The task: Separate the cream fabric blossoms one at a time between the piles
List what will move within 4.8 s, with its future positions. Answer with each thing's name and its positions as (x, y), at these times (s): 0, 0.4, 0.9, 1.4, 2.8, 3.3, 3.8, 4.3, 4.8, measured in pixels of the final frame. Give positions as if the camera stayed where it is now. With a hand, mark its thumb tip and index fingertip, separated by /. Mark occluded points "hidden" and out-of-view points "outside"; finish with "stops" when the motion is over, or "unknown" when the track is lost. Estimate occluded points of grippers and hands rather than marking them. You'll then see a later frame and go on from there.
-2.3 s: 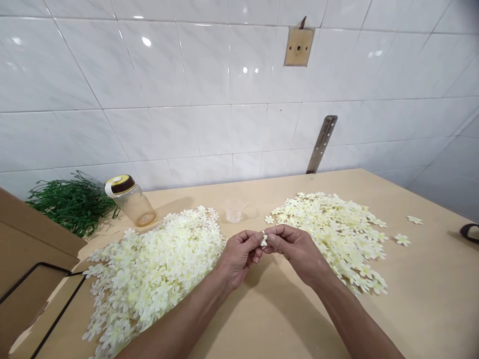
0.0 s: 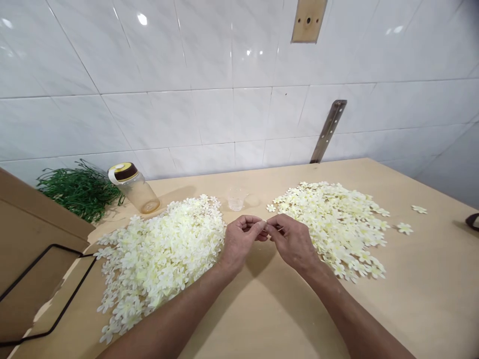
left hand: (268, 223)/(264, 224) (264, 218)/(264, 220) (266, 221)/(266, 219) (270, 222)/(271, 228) (265, 222)/(267, 231) (261, 218)/(263, 229) (263, 220)/(262, 233) (264, 221)/(264, 232) (262, 218)/(260, 227)
right hand: (268, 224)/(266, 231) (267, 223)/(264, 221) (273, 222)/(267, 219) (276, 216)/(274, 217) (269, 224)/(263, 218) (271, 223)/(262, 225) (266, 226)/(258, 224) (267, 226)/(268, 239) (267, 229)/(256, 228)

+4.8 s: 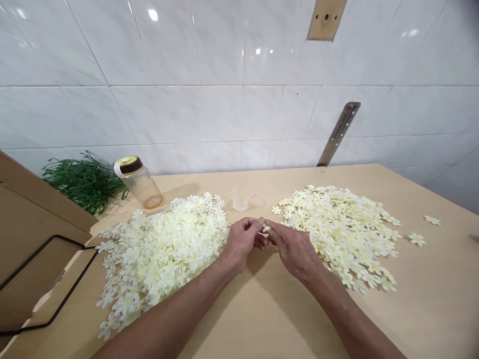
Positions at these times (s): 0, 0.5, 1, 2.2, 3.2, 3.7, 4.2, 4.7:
left hand: (269, 220)/(265, 229) (267, 222)/(265, 234) (267, 224)/(267, 238) (265, 225)/(268, 241) (264, 222)/(270, 234) (268, 223)/(269, 237) (269, 224)/(270, 234) (270, 224)/(270, 231)
right hand: (273, 232)/(261, 230) (267, 231)/(265, 221) (271, 231)/(274, 244) (273, 224)/(274, 238) (275, 225)/(277, 242) (274, 226)/(267, 223) (274, 225)/(272, 232) (274, 223)/(268, 225)

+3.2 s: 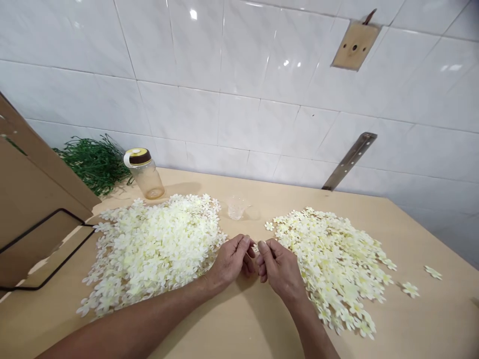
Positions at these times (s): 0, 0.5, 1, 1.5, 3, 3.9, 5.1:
right hand: (262, 244)/(261, 260) (261, 244)/(256, 239) (261, 243)/(259, 249) (262, 241)/(257, 241) (262, 243)/(257, 240) (262, 243)/(254, 247) (260, 244)/(255, 241)

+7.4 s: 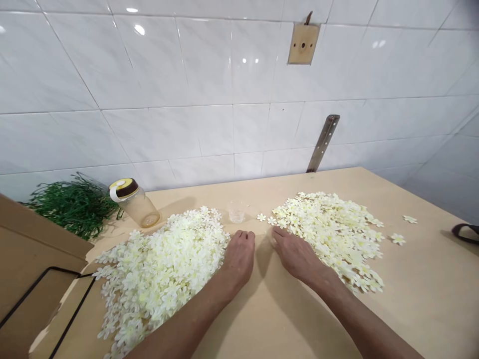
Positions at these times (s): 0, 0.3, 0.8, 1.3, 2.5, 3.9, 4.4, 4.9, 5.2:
left hand: (245, 245)/(253, 248) (260, 251)/(266, 253) (259, 248)/(265, 250) (259, 228)/(257, 235) (263, 230)/(262, 239) (264, 231)/(263, 240) stops
right hand: (280, 242)/(275, 245) (274, 249)/(264, 249) (274, 247)/(266, 249) (273, 237)/(268, 235) (266, 234)/(262, 240) (268, 233)/(267, 240) (265, 234)/(265, 238) (269, 234)/(267, 241) (268, 233)/(268, 241)

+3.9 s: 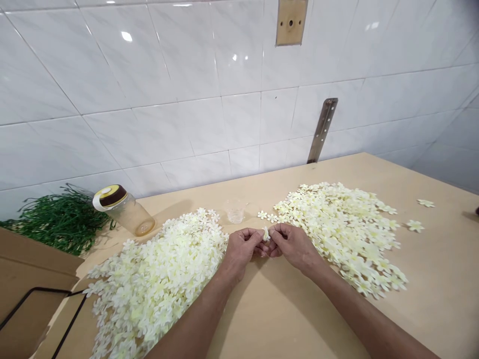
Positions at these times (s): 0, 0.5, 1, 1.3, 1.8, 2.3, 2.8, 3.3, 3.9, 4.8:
small stack of cream fabric blossoms: (266, 234) (264, 236) (267, 238) (266, 235) (267, 238) (268, 238) (279, 227) (264, 226) (267, 234) (262, 231)
cream fabric blossom: hidden hidden hidden hidden hidden hidden (266, 233) (246, 241) (245, 238) (243, 234)
left hand: (265, 231)/(265, 240) (264, 232)/(264, 240) (265, 234)/(266, 242) (265, 233)/(266, 241) (264, 239)/(266, 244) (267, 241)/(267, 245) (262, 235)/(263, 240) (262, 234)/(264, 241) (262, 234)/(264, 240) (261, 231)/(263, 238)
right hand: (270, 232)/(270, 240) (267, 233)/(267, 238) (271, 233)/(270, 242) (270, 232)/(271, 241) (270, 233)/(272, 242) (271, 235)/(271, 240) (282, 222)/(285, 231) (268, 221)/(265, 217) (269, 229)/(277, 240) (269, 230)/(269, 231)

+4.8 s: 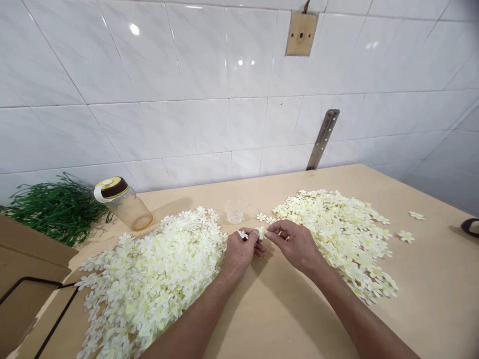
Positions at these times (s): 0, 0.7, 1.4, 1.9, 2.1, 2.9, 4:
right hand: (269, 231)/(268, 232) (270, 227)/(269, 231) (267, 229)/(266, 235) (267, 232)/(264, 239) stops

